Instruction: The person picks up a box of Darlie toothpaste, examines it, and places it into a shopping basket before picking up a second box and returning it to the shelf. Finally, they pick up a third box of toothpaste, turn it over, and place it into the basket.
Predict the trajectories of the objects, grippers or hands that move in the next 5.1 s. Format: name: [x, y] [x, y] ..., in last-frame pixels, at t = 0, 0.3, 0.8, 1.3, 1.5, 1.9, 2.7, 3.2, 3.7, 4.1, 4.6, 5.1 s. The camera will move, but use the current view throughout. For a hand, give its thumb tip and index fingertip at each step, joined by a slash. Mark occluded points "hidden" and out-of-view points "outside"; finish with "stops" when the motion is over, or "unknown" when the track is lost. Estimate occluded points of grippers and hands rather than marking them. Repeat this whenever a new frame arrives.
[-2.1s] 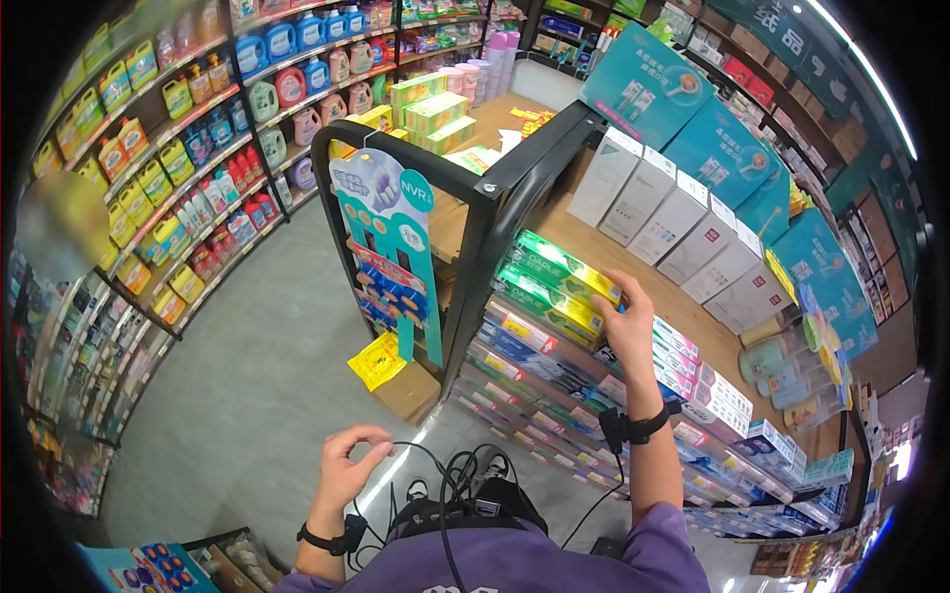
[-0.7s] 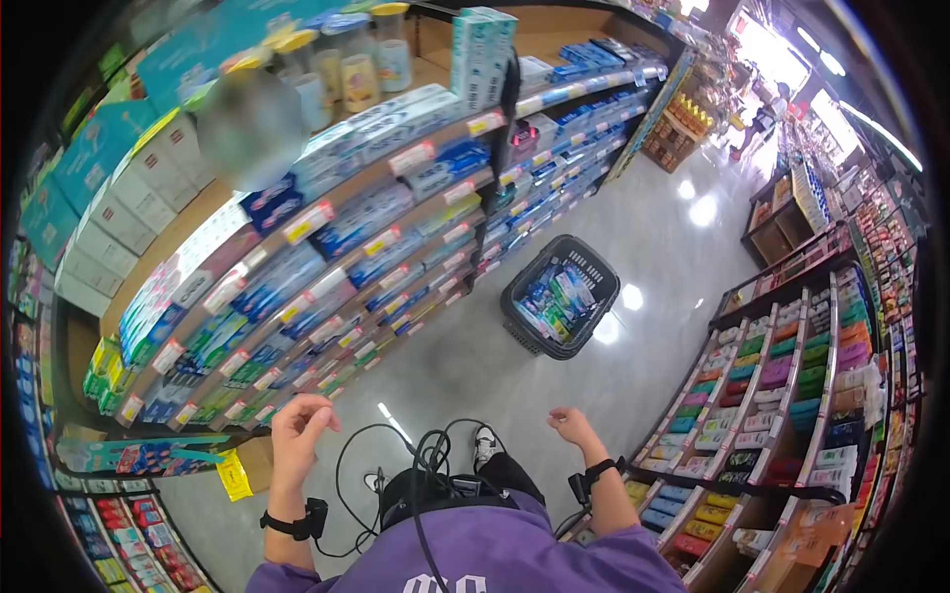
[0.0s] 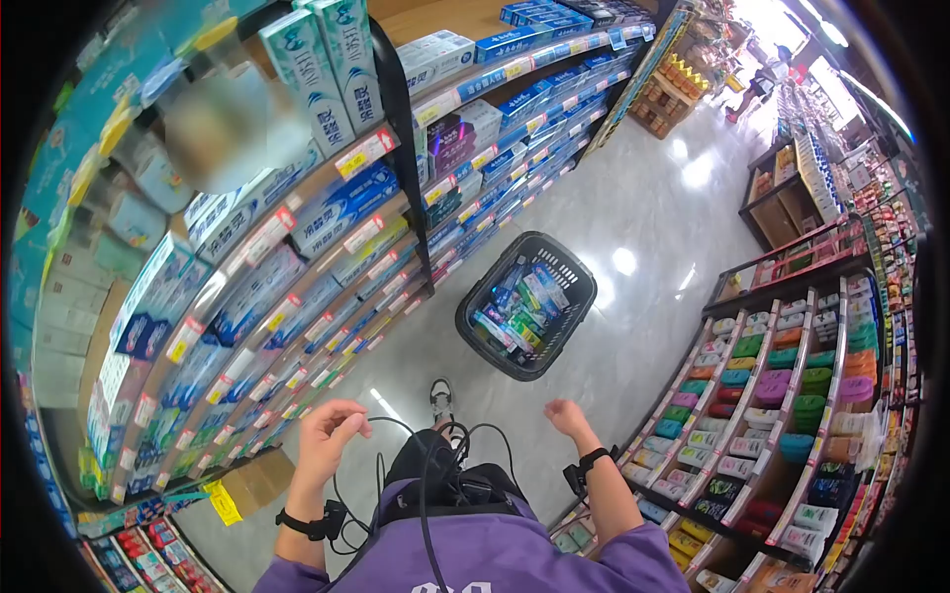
green and blue Darlie toothpaste box with lime picture: hidden hidden hidden [520, 310] [517, 317] [526, 302] [252, 454] outside outside outside [168, 573] [172, 577]
left hand: [357, 417]/[360, 413] [361, 337]/[367, 335] [402, 325]/[405, 325] [392, 358]/[394, 357] [407, 349]/[406, 356] [401, 373]/[401, 373] [294, 592]/[293, 585] outside outside outside outside/[166, 581] [162, 588]/[160, 572]
right hand: [545, 411]/[547, 408] [550, 371]/[552, 371] [548, 329]/[546, 330] [529, 313]/[526, 314] [520, 312]/[521, 316] [531, 316]/[526, 305] [273, 466]/[222, 431] outside outside [194, 579]/[163, 562] [179, 564]/[151, 544] [192, 578]/[167, 557]

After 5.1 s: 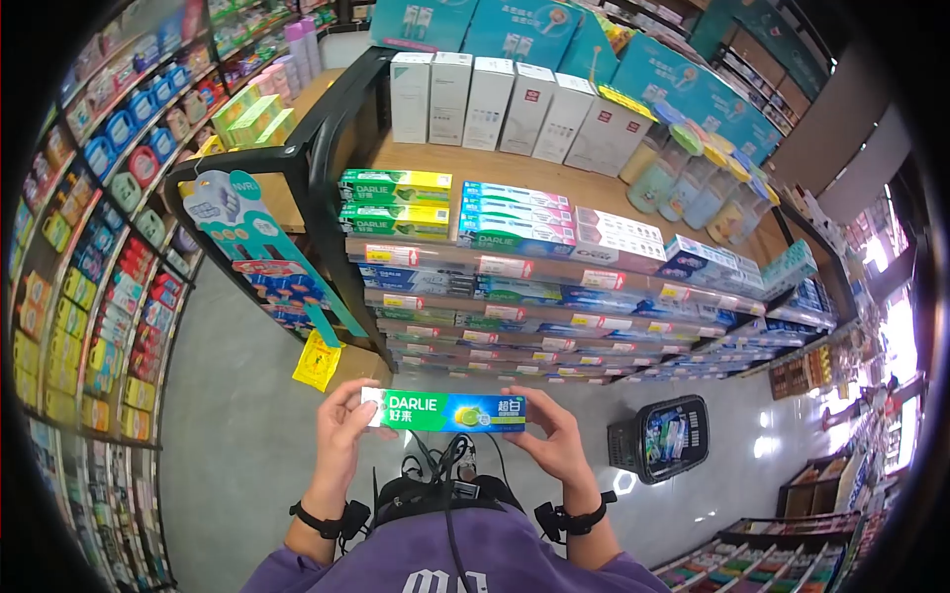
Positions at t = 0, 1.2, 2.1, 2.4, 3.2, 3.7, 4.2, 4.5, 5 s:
green and blue Darlie toothpaste box with lime picture: [444, 411] [543, 541] [597, 582] outside outside outside outside outside outside
left hand: [370, 403]/[377, 382] [479, 547]/[474, 543] [527, 582]/[531, 588] [508, 558]/[533, 565] outside outside outside outside/[545, 592] outside
right hand: [505, 436]/[510, 389] [608, 539]/[597, 525] outside/[648, 575] outside outside/[652, 582] [631, 571]/[604, 561] [631, 580]/[615, 551] outside/[645, 554] outside/[658, 578]

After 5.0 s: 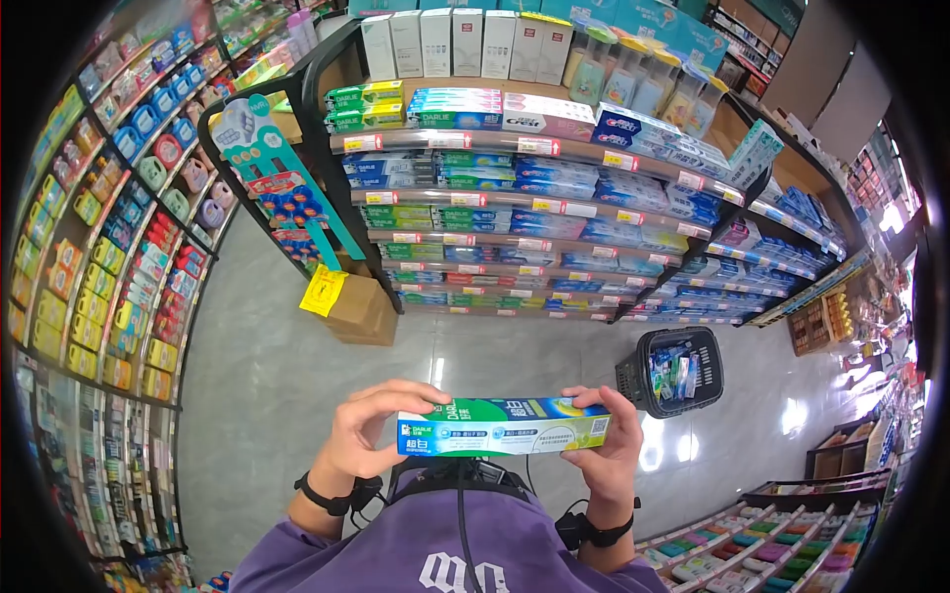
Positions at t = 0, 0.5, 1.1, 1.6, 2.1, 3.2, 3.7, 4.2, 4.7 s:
green and blue Darlie toothpaste box with lime picture: [502, 425] [511, 428] [514, 430] [510, 417] [511, 429] [511, 421] [509, 435] [506, 404] [536, 419]
left hand: [419, 448]/[431, 409] [427, 446]/[435, 406] [438, 449]/[445, 405] [427, 424]/[441, 390] [437, 419]/[444, 408] [440, 435]/[439, 389] [431, 428]/[430, 372] [428, 422]/[409, 358] [525, 454]/[525, 407]
right hand: [557, 462]/[601, 384] [563, 463]/[595, 423] [572, 468]/[604, 406] [578, 450]/[585, 402] [595, 442]/[575, 431] [587, 454]/[593, 422] [566, 491]/[601, 428] [575, 439]/[598, 392] [556, 424]/[562, 384]

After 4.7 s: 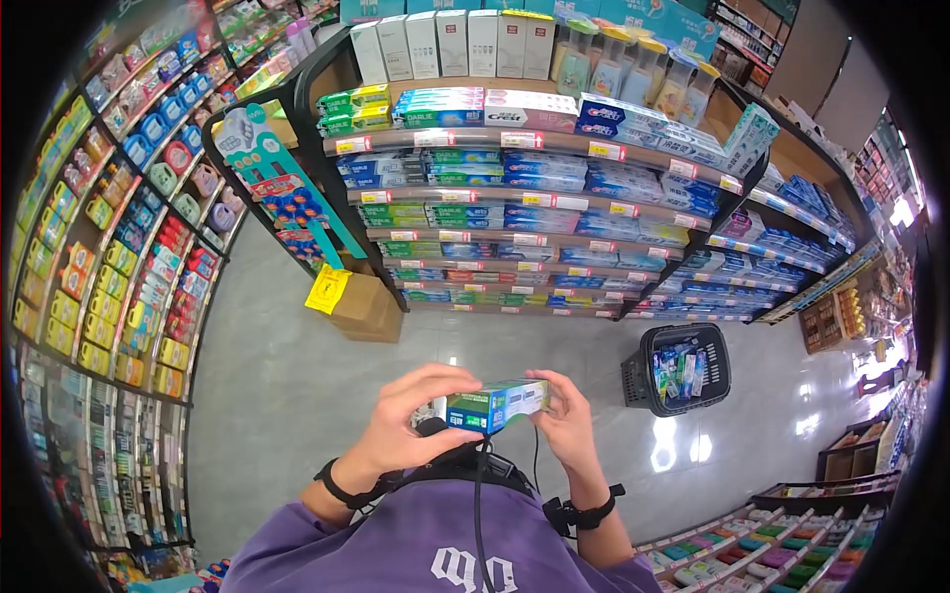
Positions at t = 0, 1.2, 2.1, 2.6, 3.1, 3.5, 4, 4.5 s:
green and blue Darlie toothpaste box with lime picture: [497, 405] [470, 268] [459, 162] hidden hidden hidden hidden hidden
left hand: [475, 437]/[474, 388] [424, 277]/[416, 249] [430, 171]/[423, 160] [434, 168]/[432, 159] [438, 169]/[437, 165] [441, 167]/[439, 163] [503, 178]/[486, 196] [658, 266]/[641, 275]
right hand: [527, 414]/[534, 373] [523, 300]/[535, 275] [495, 178]/[510, 169] [488, 177]/[502, 167] [485, 182]/[496, 174] [484, 186]/[494, 175] [554, 225]/[553, 223] [671, 364]/[669, 362]

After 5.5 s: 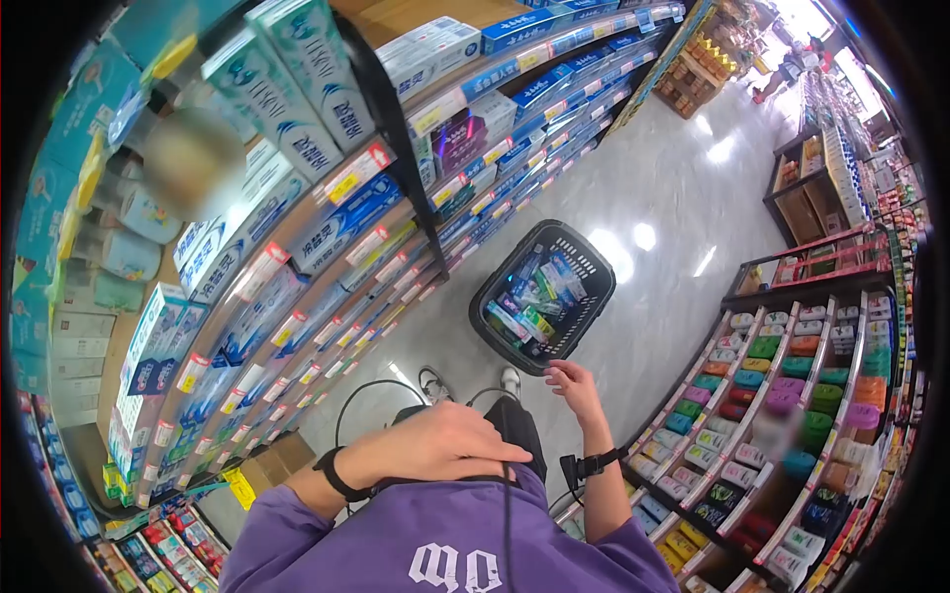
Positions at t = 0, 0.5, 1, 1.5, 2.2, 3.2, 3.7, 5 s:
green and blue Darlie toothpaste box with pink accent: [508, 322] [508, 322] [508, 322] [508, 322] [505, 320] [523, 311] [361, 484] outside
left hand: [499, 471]/[526, 457] [679, 417]/[668, 412] [685, 432]/[679, 423] [539, 359]/[542, 349] [412, 372]/[416, 386] [419, 433]/[427, 429] [345, 579]/[331, 562] outside
right hand: [555, 368]/[550, 362] [598, 316]/[591, 315] [579, 329]/[574, 329] [553, 336]/[553, 338] [518, 334]/[522, 326] [552, 328]/[545, 324] [427, 471]/[388, 445] outside

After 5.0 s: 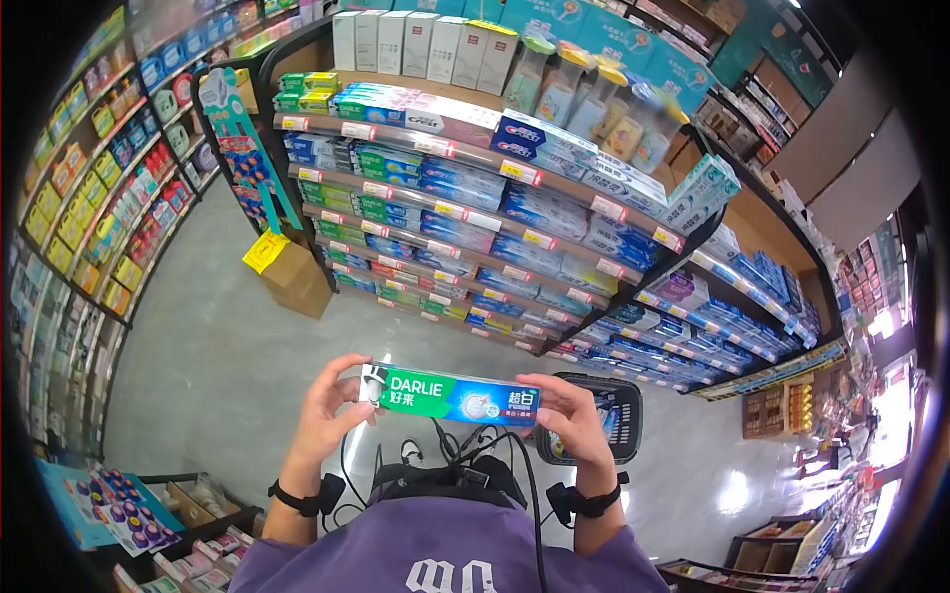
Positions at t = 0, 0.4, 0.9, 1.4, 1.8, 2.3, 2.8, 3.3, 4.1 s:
green and blue Darlie toothpaste box with pink accent: [450, 396] [494, 388] [492, 394] [463, 393] [458, 390] [455, 385] [460, 387] stops
left hand: [372, 408]/[366, 358] [417, 393]/[414, 345] [421, 393]/[416, 347] [390, 396]/[385, 349] [381, 394]/[379, 347] [379, 391]/[377, 345] [385, 392]/[382, 346] [385, 394]/[383, 349] [387, 399]/[383, 355]
right hand: [535, 413]/[521, 378] [569, 409]/[558, 375] [562, 419]/[553, 384] [541, 417]/[529, 381] [535, 411]/[527, 374] [535, 407]/[526, 370] [543, 408]/[532, 370] stops

